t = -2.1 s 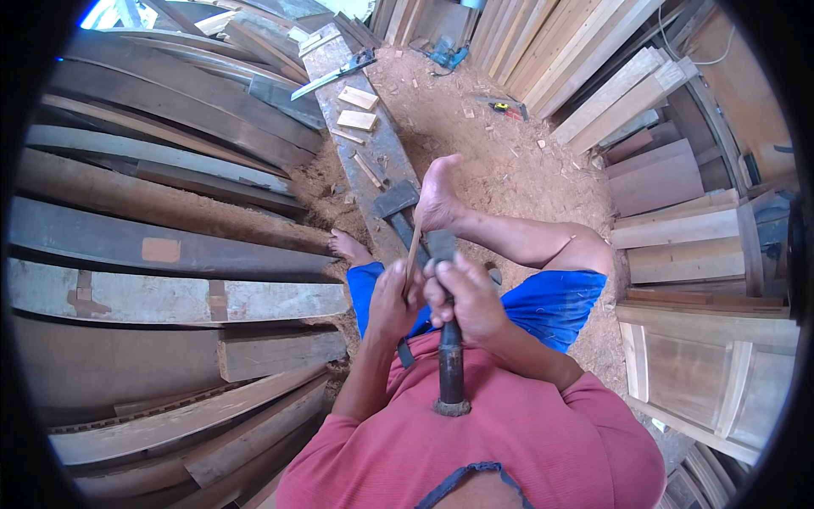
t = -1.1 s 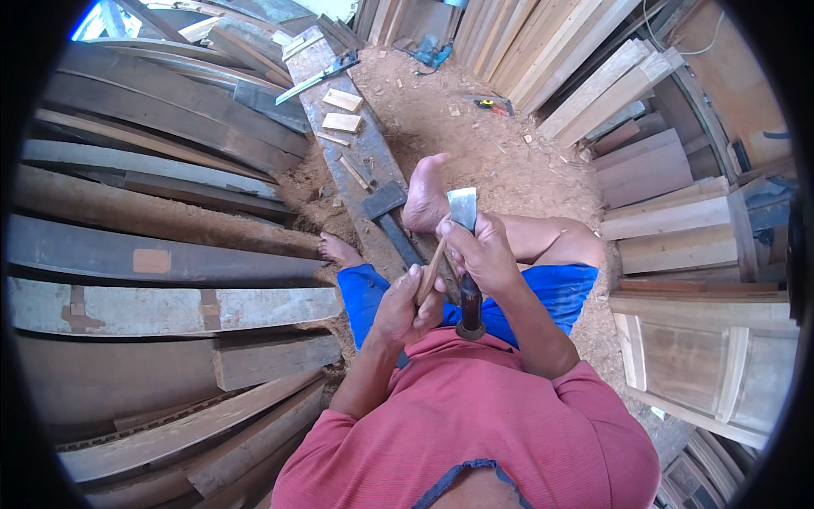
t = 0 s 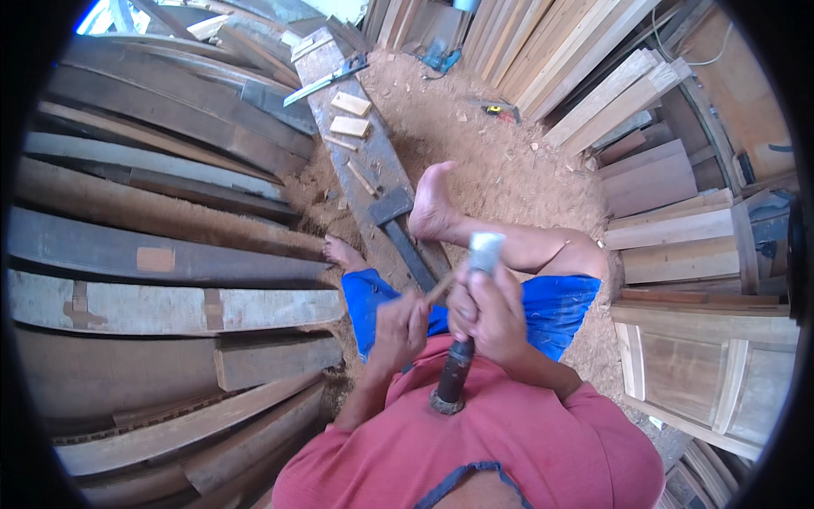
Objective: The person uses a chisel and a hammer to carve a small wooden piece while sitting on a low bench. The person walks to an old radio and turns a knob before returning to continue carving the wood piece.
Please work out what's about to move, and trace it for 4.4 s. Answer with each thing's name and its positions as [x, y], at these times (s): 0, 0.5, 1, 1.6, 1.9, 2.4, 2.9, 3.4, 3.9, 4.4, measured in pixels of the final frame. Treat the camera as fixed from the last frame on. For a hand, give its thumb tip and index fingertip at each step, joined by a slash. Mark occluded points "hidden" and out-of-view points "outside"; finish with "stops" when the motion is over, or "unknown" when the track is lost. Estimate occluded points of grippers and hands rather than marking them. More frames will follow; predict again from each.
wide chisel with dark handle: [468, 323] [475, 278] [442, 332] [457, 332] [461, 311] [473, 263] [436, 326] [471, 327] [476, 269] [461, 282]
thin wooden peg: [436, 291] [442, 270] [438, 240] [424, 287] [406, 254] [441, 269] [429, 214] [424, 287] [438, 274] [429, 236]
left hand: [423, 303]/[422, 308] [427, 284]/[442, 300] [425, 274]/[430, 275] [415, 299]/[413, 303] [395, 266]/[419, 279] [424, 275]/[445, 293] [405, 237]/[426, 246] [399, 307]/[407, 321] [420, 276]/[438, 286] [416, 255]/[432, 269]
right hand: [477, 273]/[465, 277] [459, 238]/[454, 246] [438, 274]/[428, 279] [458, 279]/[447, 286] [463, 254]/[451, 251] [454, 226]/[449, 228] [430, 273]/[417, 273] [476, 275]/[462, 280] [458, 232]/[457, 236] [469, 228]/[457, 224]

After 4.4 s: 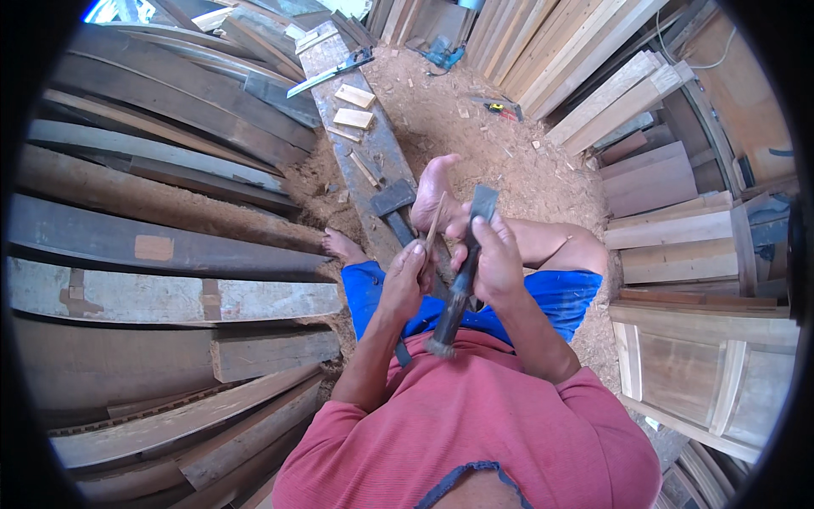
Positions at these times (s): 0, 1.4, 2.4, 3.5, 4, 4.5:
wide chisel with dark handle: [464, 272] [472, 316] [546, 285] [614, 258] [602, 272] [580, 294]
thin wooden peg: [432, 227] [432, 274] hidden hidden hidden hidden
left hand: [419, 245]/[435, 259] [405, 287]/[416, 305] [476, 245]/[479, 226] [469, 267]/[464, 262] [448, 281]/[443, 271] [526, 243]/[530, 247]
right hand: [473, 217]/[462, 214] [478, 262]/[466, 268] [526, 260]/[523, 254] [623, 226]/[617, 237] [540, 313]/[536, 323] [592, 245]/[577, 248]

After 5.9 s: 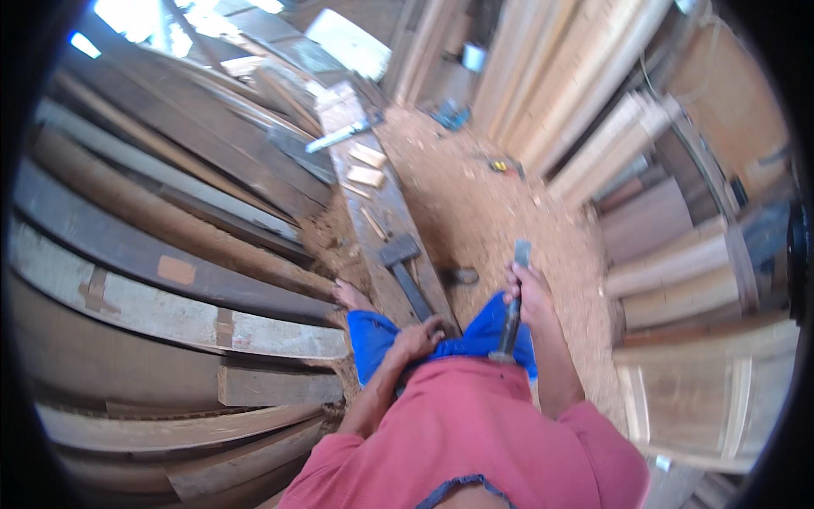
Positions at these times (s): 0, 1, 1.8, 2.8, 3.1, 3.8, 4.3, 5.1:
wide chisel with dark handle: [514, 304] [531, 303] [551, 316] [596, 326] [597, 316] [593, 339] [586, 339] [512, 380]
left hand: [442, 336]/[439, 318] [399, 318]/[392, 307] [317, 337]/[327, 321] [399, 306]/[390, 304] [415, 295]/[406, 298] [433, 284]/[414, 290] [447, 275]/[436, 280] [566, 219]/[563, 222]
right hand: [515, 264]/[509, 266] [536, 266]/[531, 268] [559, 277]/[553, 279] [604, 301]/[600, 306] [600, 290]/[596, 295] [595, 317]/[592, 322] [592, 311]/[588, 317] [526, 373]/[523, 376]

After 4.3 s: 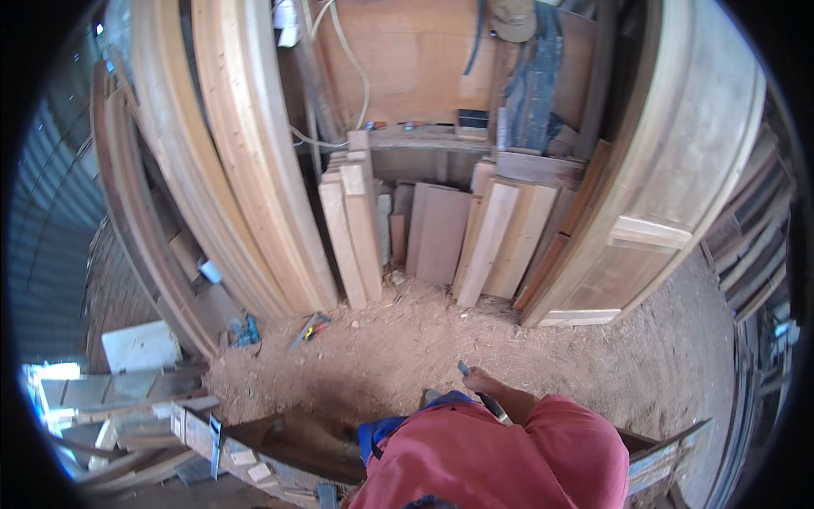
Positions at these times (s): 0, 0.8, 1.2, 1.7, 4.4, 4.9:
wide chisel with dark handle: [483, 393] [476, 461] [503, 453] [570, 442] [719, 382] [719, 391]
left hand: [366, 466]/[365, 471] [379, 342]/[380, 346] [465, 382]/[464, 383] [658, 308]/[662, 311] unknown
right hand: [465, 377]/[467, 380] [478, 447]/[479, 451] [505, 447]/[502, 447] [581, 431]/[574, 435] [722, 375]/[719, 378] [720, 387]/[718, 388]

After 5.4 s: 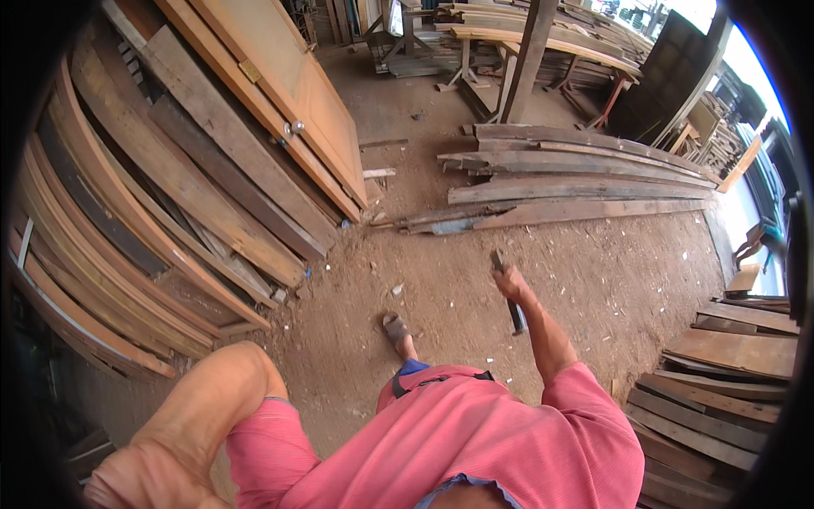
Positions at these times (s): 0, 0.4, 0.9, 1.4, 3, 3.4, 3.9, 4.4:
wide chisel with dark handle: [509, 293] [508, 347] [515, 212] [485, 151] [419, 68] [393, 62] [357, 40] [333, 45]
left hand: outside [264, 82]/[259, 77] [371, 200]/[370, 209] [381, 183]/[378, 188] [340, 81]/[340, 85] [328, 69]/[328, 72] [322, 73]/[323, 74] [276, 60]/[275, 63]
right hand: [498, 276]/[503, 278] [501, 342]/[504, 345] [506, 201]/[508, 203] [479, 142]/[482, 148] [414, 71]/[415, 70] [399, 62]/[399, 62] [351, 41]/[353, 41] [332, 46]/[334, 47]

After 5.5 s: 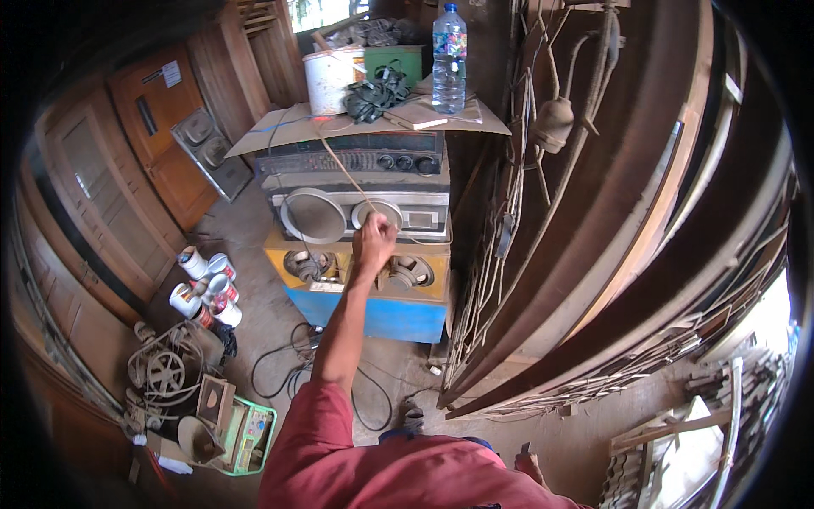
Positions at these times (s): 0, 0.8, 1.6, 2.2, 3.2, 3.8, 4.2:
wide chisel with dark handle: [525, 456] [517, 452] [517, 449] [515, 451] [500, 465] stops
black radio knob: [385, 162] [387, 165] [401, 163] stops
left hand: [394, 226]/[384, 223] [394, 168]/[379, 163] [410, 173]/[401, 162] [411, 170]/[400, 165] [405, 168]/[395, 162] stops
right hand: [513, 457]/[513, 460] [509, 455]/[509, 461] [508, 452]/[509, 455] [507, 450]/[505, 454] [502, 453]/[500, 457] [502, 457]/[499, 461] [500, 458]/[495, 463]

